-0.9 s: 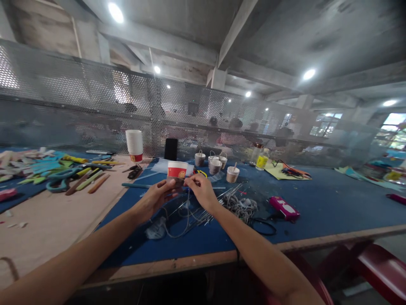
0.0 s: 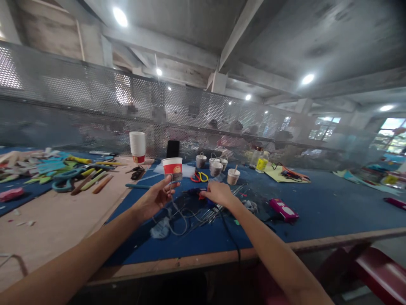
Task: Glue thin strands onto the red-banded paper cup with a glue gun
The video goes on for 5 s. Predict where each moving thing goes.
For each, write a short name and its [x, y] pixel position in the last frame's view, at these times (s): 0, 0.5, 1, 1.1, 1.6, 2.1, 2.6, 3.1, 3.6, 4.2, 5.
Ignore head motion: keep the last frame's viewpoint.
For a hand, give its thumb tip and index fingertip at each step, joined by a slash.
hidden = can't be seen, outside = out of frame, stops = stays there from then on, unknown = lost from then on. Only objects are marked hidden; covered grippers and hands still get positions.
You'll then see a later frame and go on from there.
blue glue gun: [202, 195] [204, 185] [210, 169] [209, 170] [205, 173] [196, 187] stops
right hand: [199, 193]/[208, 194] [204, 188]/[210, 191] [208, 174]/[210, 175] [206, 176]/[207, 178] [198, 182]/[196, 182] [192, 194]/[195, 191] [192, 194]/[195, 192] [191, 195]/[196, 194] stops

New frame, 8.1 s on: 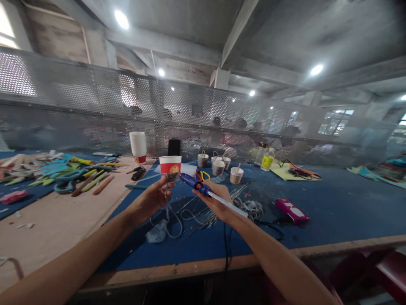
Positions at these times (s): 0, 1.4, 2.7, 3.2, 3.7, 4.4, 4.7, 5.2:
red-banded paper cup: [170, 169] [171, 169] [173, 171] [176, 172] [178, 173] [179, 173] stops
blue glue gun: [197, 186] [209, 177] [197, 202] stops
gray string: [176, 236] [175, 237] [179, 234] [181, 230] stops
left hand: [169, 178]/[169, 178] [171, 178]/[171, 179] [175, 182]/[173, 178] [176, 183]/[178, 177] [177, 183]/[180, 178] [178, 184]/[182, 179] [178, 185]/[182, 180] [177, 186]/[182, 182]
right hand: [196, 192]/[201, 192] [205, 180]/[208, 186] [183, 182]/[183, 189] [189, 179]/[189, 184] stops

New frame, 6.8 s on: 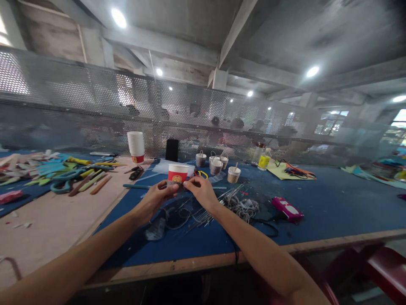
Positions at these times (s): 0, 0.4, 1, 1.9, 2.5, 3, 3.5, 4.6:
red-banded paper cup: [178, 175] [172, 172] [171, 170] stops
blue glue gun: [195, 202] [196, 197] [197, 190] [209, 163] [197, 179] [193, 183] stops
left hand: [179, 185]/[180, 182] [175, 182]/[177, 180] [172, 179]/[176, 177] [167, 178]/[169, 176] stops
right hand: [184, 182]/[185, 187] [183, 185]/[183, 187] [199, 192]/[206, 191] [209, 168]/[208, 169] [191, 187]/[194, 186] [191, 189]/[194, 187] stops

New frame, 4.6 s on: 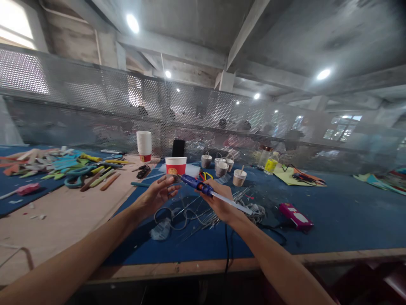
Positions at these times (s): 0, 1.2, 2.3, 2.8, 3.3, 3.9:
left hand: [177, 180]/[175, 176] [175, 178]/[175, 176] [172, 177]/[177, 174] stops

